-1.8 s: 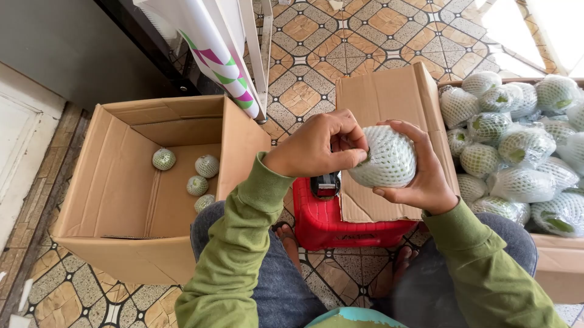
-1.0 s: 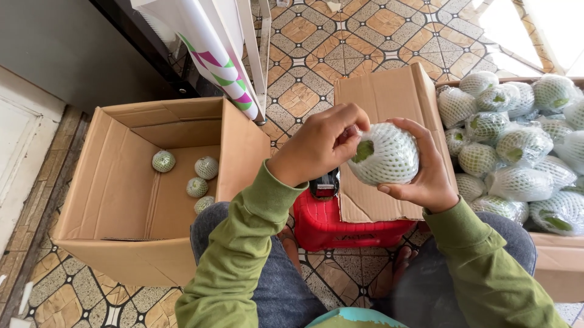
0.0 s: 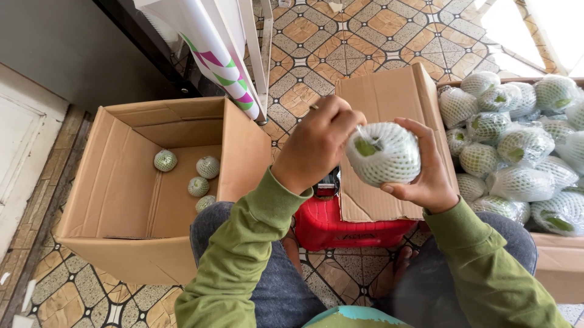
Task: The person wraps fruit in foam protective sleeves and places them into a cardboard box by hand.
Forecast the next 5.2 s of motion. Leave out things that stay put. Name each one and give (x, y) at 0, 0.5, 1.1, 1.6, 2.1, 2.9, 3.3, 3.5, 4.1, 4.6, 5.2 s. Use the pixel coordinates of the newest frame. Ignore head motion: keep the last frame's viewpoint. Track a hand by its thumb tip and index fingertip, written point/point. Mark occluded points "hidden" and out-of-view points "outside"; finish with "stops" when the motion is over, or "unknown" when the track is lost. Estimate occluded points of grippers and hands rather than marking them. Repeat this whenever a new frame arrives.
large green fruit in white foam net: (384, 155) (378, 158) (384, 157) (382, 140) (388, 144) (385, 156) (387, 170) (383, 168) (386, 175) (375, 180) (377, 172)
left hand: (355, 124)/(363, 120) (346, 155)/(368, 129) (372, 134)/(372, 128) (358, 110)/(360, 106) (366, 118)/(368, 115) (376, 137)/(384, 129) (380, 141)/(386, 138) (372, 138)/(380, 136) (379, 157)/(381, 159) (378, 141)/(378, 147) (373, 134)/(371, 140)
right hand: (380, 190)/(402, 121) (374, 194)/(394, 125) (452, 134)/(361, 133) (370, 183)/(422, 118) (371, 172)/(414, 113) (392, 148)/(356, 158) (409, 137)/(370, 152) (427, 154)/(391, 142) (410, 143)/(373, 140) (416, 152)/(373, 139) (415, 148)/(360, 160)

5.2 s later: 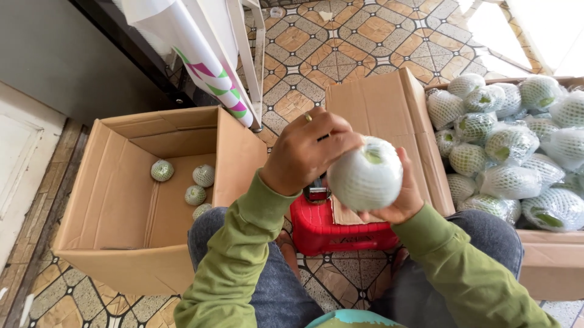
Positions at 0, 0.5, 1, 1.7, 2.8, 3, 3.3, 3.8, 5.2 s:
large green fruit in white foam net: (366, 174) (373, 139) (355, 131) (302, 111) (327, 113) (334, 115) (338, 114) (333, 117) (308, 117)
left hand: (359, 137)/(358, 143) (352, 140)/(358, 134) (337, 139)/(341, 113) (302, 125)/(281, 116) (332, 136)/(299, 110) (341, 139)/(307, 111) (343, 140)/(309, 108) (335, 134)/(305, 112) (302, 135)/(287, 119)
right hand: (404, 150)/(350, 163) (386, 157)/(403, 118) (376, 152)/(385, 97) (317, 168)/(316, 174) (357, 146)/(360, 156) (348, 138)/(359, 141) (350, 131)/(364, 134) (350, 140)/(367, 146) (320, 171)/(323, 176)

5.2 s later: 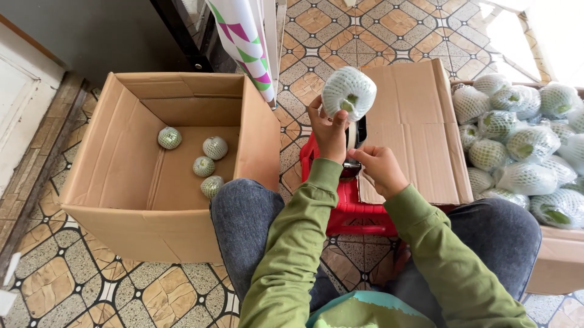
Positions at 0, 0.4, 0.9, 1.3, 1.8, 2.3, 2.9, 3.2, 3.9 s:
large green fruit in white foam net: (349, 94) (342, 94) (357, 94) (373, 96) (373, 96) (373, 99) (371, 92) (354, 93) (341, 95)
left hand: (344, 110)/(322, 95) (342, 107)/(315, 97) (353, 112)/(327, 87) (377, 117)/(348, 89) (378, 117)/(349, 87) (369, 113)/(346, 86) (352, 104)/(343, 85) (344, 107)/(325, 94) (341, 105)/(317, 97)
right hand: (348, 152)/(349, 157) (346, 179)/(347, 191) (379, 178)/(378, 183) (391, 113)/(406, 118) (382, 107)/(403, 114) (391, 117)/(421, 123) (386, 137)/(391, 147) (348, 159)/(347, 161) (351, 184)/(350, 194)

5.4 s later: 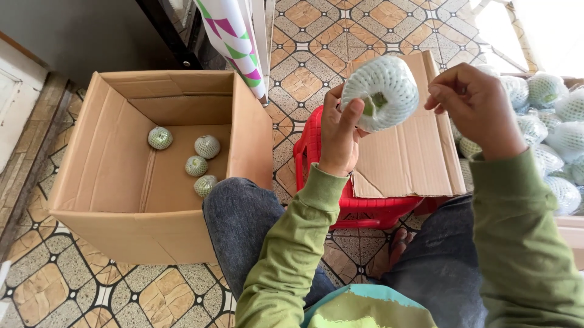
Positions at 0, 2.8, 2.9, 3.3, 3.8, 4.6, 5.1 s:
large green fruit in white foam net: (381, 93) (268, 135) stops
small green fruit in white foam net: (529, 130) (529, 130) (529, 130) (529, 130) (487, 131) (390, 113) (400, 106)
left hand: (359, 106)/(352, 90) (160, 149)/(160, 165) (163, 125)/(159, 125) (363, 95)/(332, 101) (389, 163)/(379, 162) (459, 126)/(469, 69) (437, 83)/(431, 72)

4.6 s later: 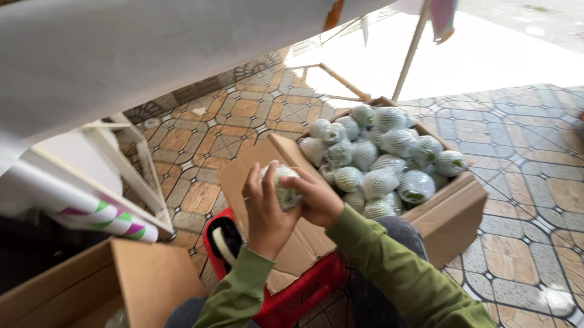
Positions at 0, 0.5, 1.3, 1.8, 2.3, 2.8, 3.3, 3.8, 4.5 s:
small green fruit in white foam net: (280, 187) (263, 180) (269, 190) (268, 189) (263, 187) (262, 200) (263, 188) (258, 193) (272, 180)
left hand: (301, 199)/(272, 164) (260, 182)/(256, 172) (262, 186)/(255, 175) (263, 191)/(266, 187) (246, 186)/(245, 191) (256, 189)/(259, 182) (267, 195)/(268, 193) (246, 184)/(251, 180) (265, 193)/(264, 188)
right hand: (281, 177)/(279, 167) (305, 162)/(289, 152) (268, 217)/(274, 167) (275, 206)/(278, 166) (275, 202)/(273, 166) (273, 213)/(264, 177) (262, 202)/(274, 168) (262, 204)/(269, 171) (274, 189)/(283, 158)

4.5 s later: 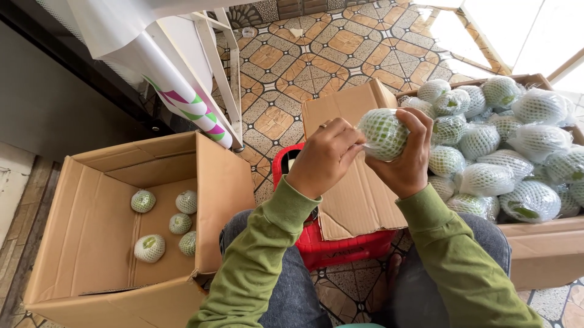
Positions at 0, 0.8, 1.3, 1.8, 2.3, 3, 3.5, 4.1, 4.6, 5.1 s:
small green fruit in white foam net: (382, 135) (355, 165) (360, 166) (359, 169) (357, 174) (353, 160) (362, 147) (367, 144) (370, 142) (360, 149)
left hand: (362, 145)/(363, 140) (361, 136)/(364, 137) (341, 161)/(338, 156) (342, 149)/(341, 146) (366, 143)/(367, 140) (354, 139)/(362, 139) (345, 152)/(349, 146) (345, 124)/(345, 127) (348, 127)/(347, 130) (335, 127)/(333, 131)
right hand: (369, 144)/(399, 113) (358, 155)/(348, 140) (361, 142)/(353, 145) (368, 141)/(359, 146) (358, 152)/(354, 156) (406, 119)/(383, 122) (390, 134)/(355, 130) (382, 148)/(373, 119) (387, 141)/(378, 121) (378, 150)/(368, 126)

